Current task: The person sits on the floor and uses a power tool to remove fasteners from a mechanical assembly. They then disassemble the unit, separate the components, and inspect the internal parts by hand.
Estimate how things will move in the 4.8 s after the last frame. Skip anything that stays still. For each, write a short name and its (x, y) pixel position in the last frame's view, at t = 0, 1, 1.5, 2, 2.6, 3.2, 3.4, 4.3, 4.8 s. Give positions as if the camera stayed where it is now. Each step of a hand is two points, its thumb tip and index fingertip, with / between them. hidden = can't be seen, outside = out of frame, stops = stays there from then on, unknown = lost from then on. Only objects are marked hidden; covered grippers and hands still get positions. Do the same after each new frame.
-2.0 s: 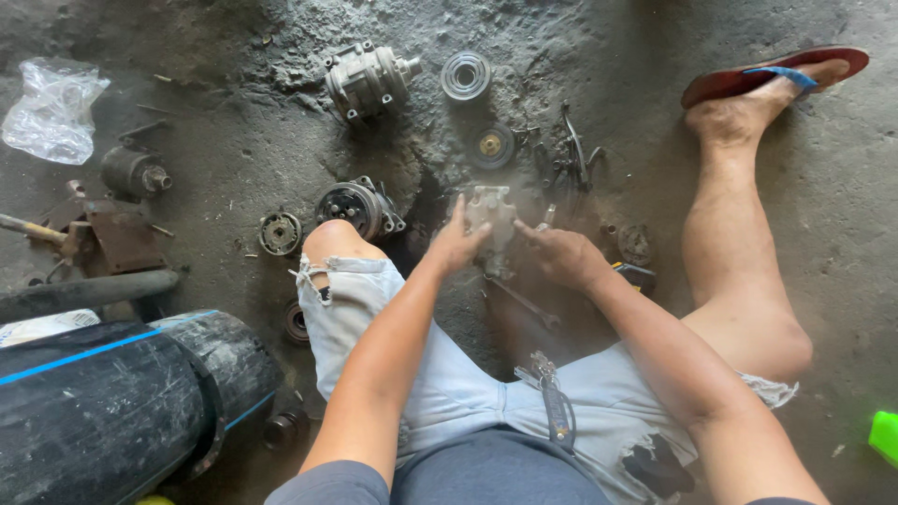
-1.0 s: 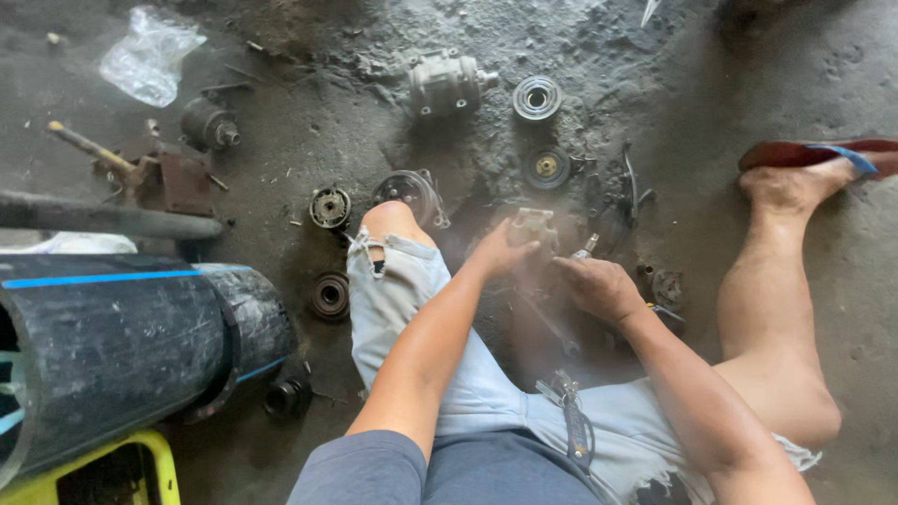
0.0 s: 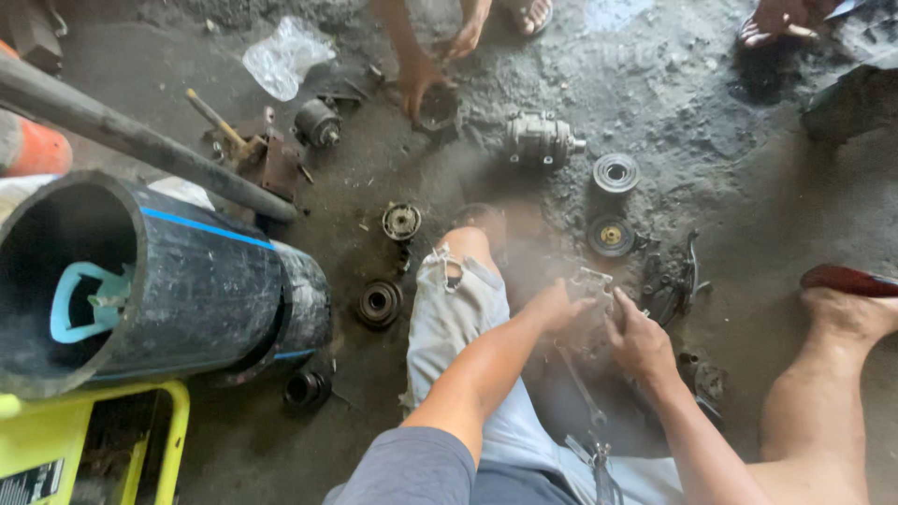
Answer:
silver compressor body with wire: (588, 292) (590, 300) (587, 303) (590, 305) (586, 299) (587, 303) (585, 306) (594, 318) (614, 308)
left hand: (604, 298)/(568, 281) (603, 313)/(609, 290) (595, 321)/(577, 294) (589, 327)/(583, 293) (585, 324)/(572, 287) (589, 328)/(574, 295) (586, 331)/(577, 293) (579, 341)/(582, 291) (594, 320)/(601, 286)
right hand: (605, 320)/(618, 282) (607, 342)/(616, 314) (621, 354)/(628, 327) (617, 355)/(626, 318) (652, 341)/(671, 317) (646, 342)/(661, 319) (645, 342)/(660, 318) (609, 336)/(624, 303) (624, 316)/(646, 290)

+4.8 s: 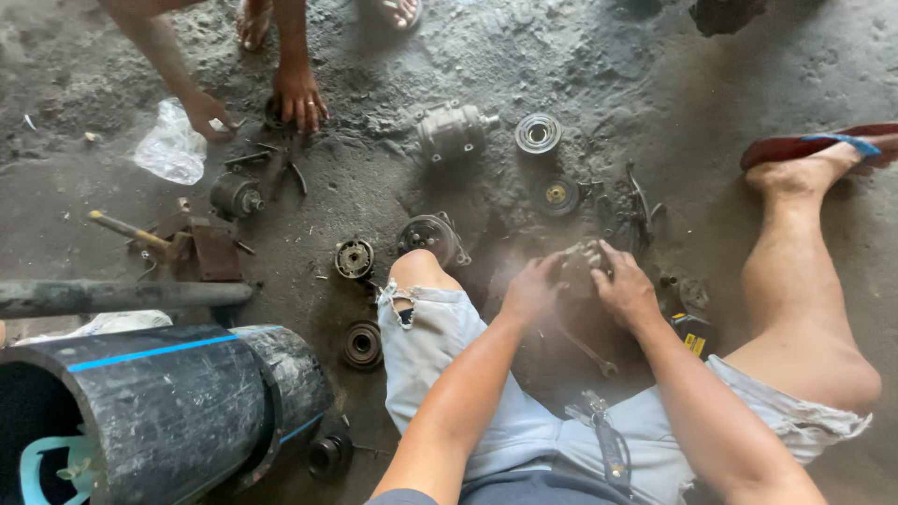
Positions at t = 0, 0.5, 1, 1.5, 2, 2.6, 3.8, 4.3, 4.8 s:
silver compressor body with wire: (579, 269) (575, 256) (533, 246) (512, 260) (514, 262) (530, 262) (518, 255) (515, 255) (510, 275)
round compressor front housing with dimpled plate: hidden hidden hidden hidden hidden (741, 107) (714, 121) (708, 134) (736, 257)
left hand: (566, 289)/(560, 254) (562, 270)/(550, 241) (537, 274)/(482, 243) (524, 275)/(467, 269) (524, 282)/(468, 275) (535, 290)/(500, 239) (526, 296)/(517, 227) (520, 293)/(516, 226) (699, 317)/(656, 213)
right hand: (591, 273)/(602, 240) (579, 266)/(594, 229) (565, 275)/(567, 241) (574, 272)/(576, 250) (578, 273)/(579, 254) (583, 275)/(584, 257) (710, 129)/(732, 132) (704, 136)/(714, 153) (775, 253)/(750, 247)

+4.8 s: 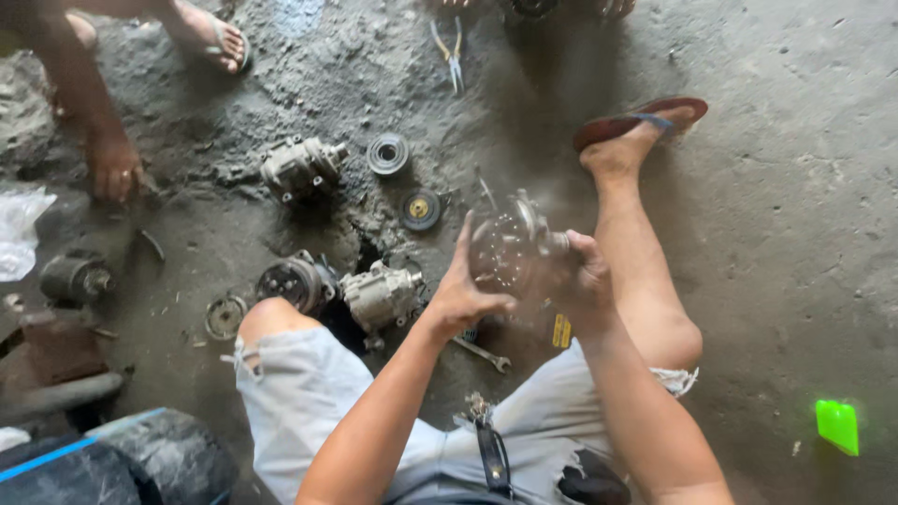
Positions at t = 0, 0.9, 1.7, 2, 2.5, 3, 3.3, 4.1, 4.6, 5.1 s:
round compressor front housing with dimpled plate: (516, 250) (599, 298) (565, 291) (548, 278) (531, 282) (515, 309) (518, 311) (539, 328) (567, 332) (579, 304)
left hand: (512, 310)/(468, 217) (613, 348)/(544, 259) (591, 343)/(512, 254) (574, 319)/(506, 249) (549, 323)/(506, 243) (543, 352)/(510, 261) (554, 365)/(493, 258) (573, 384)/(501, 269) (579, 401)/(521, 276) (602, 374)/(536, 256)
right hand: (573, 232)/(551, 232) (587, 262)/(551, 251) (585, 271)/(558, 250) (575, 285)/(541, 263) (584, 292)/(574, 287) (582, 311)/(572, 310) (576, 303)/(559, 306) (565, 291)/(529, 271) (584, 292)/(545, 275) (592, 282)/(552, 265)

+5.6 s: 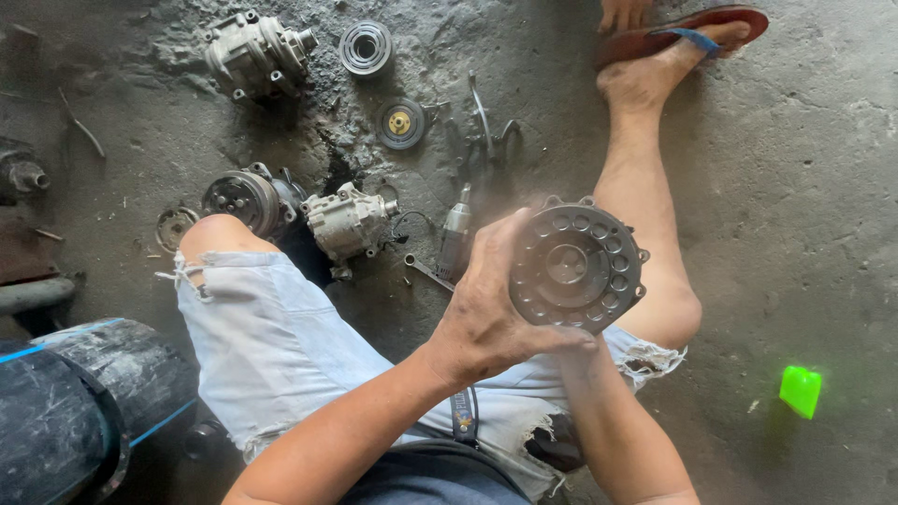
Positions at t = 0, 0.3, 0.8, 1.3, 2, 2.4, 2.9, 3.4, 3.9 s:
round compressor front housing with dimpled plate: (574, 267) (569, 269) (575, 268) (571, 266) (567, 269) (573, 276) (585, 300) stops
left hand: (586, 353)/(529, 203) (583, 351)/(527, 205) (589, 347)/(533, 203) (585, 344)/(524, 203) (582, 345)/(527, 208) (585, 350)/(528, 225) (570, 327)/(564, 196) outside (578, 23)/outside
right hand: (590, 246)/(550, 215) (590, 247)/(552, 216) (597, 248)/(560, 213) (591, 241)/(554, 211) (592, 236)/(543, 211) (605, 256)/(563, 223) (615, 273)/(591, 252) (591, 238)/(586, 267) (594, 239)/(589, 271)

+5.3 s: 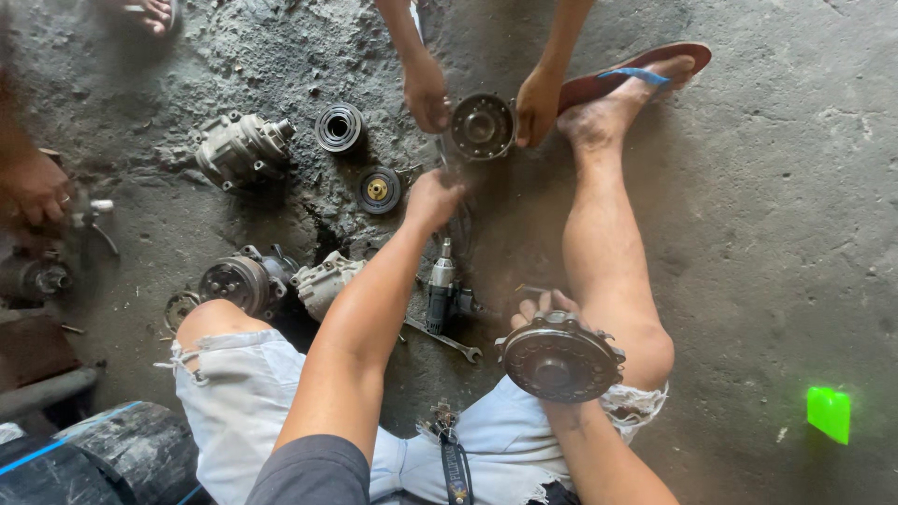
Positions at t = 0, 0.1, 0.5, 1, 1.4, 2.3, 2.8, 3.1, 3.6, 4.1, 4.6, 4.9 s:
dark spiral scroll disc: (481, 126) (481, 126) (480, 125) (484, 126) (485, 126) (459, 128) (398, 193) (388, 205) (380, 208) (382, 201) (387, 198) (395, 191)
left hand: (464, 185)/(458, 175) (462, 186)/(455, 178) (473, 154)/(479, 142) (481, 141)/(481, 137) (481, 135)/(482, 133) (446, 144)/(451, 139) (392, 208)/(392, 206) (379, 221)/(382, 217) (370, 223)/(371, 220) (371, 220)/(375, 214) (378, 212)/(378, 209) (394, 198)/(389, 198)

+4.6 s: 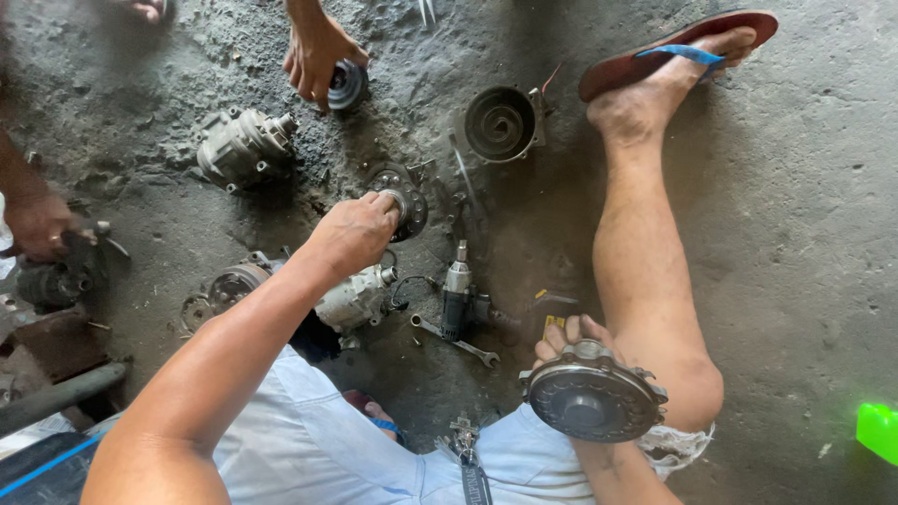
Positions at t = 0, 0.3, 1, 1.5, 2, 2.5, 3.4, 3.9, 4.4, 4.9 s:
round compressor front housing with dimpled plate: (591, 394) (594, 396) (598, 397) (600, 396) (600, 391) (596, 394) (561, 381) (520, 367) (508, 371) (503, 356)
dark spiral scroll disc: (396, 208) (403, 200) (497, 127) (492, 121) (484, 112) (478, 115) (498, 129) stops
black clutch disc with brass center: (392, 184) (392, 184) (392, 184) (392, 184) (392, 184) (391, 192) (390, 207) (362, 228) stops
left hand: (385, 226)/(385, 222) (401, 212)/(397, 210) (482, 146)/(490, 134) (470, 117)/(484, 93) (466, 128)/(476, 98) (451, 127)/(469, 97) (405, 245)/(399, 222) (459, 393)/(453, 336) (463, 402)/(468, 356) (455, 374)/(457, 343)
right hand: (589, 317)/(582, 347) (590, 318)/(587, 352) (599, 318)/(593, 350) (600, 318)/(594, 348) (597, 314)/(591, 344) (594, 317)/(587, 345) (584, 319)/(569, 340) (528, 313)/(511, 335) (506, 305)/(488, 323) (499, 305)/(480, 322)

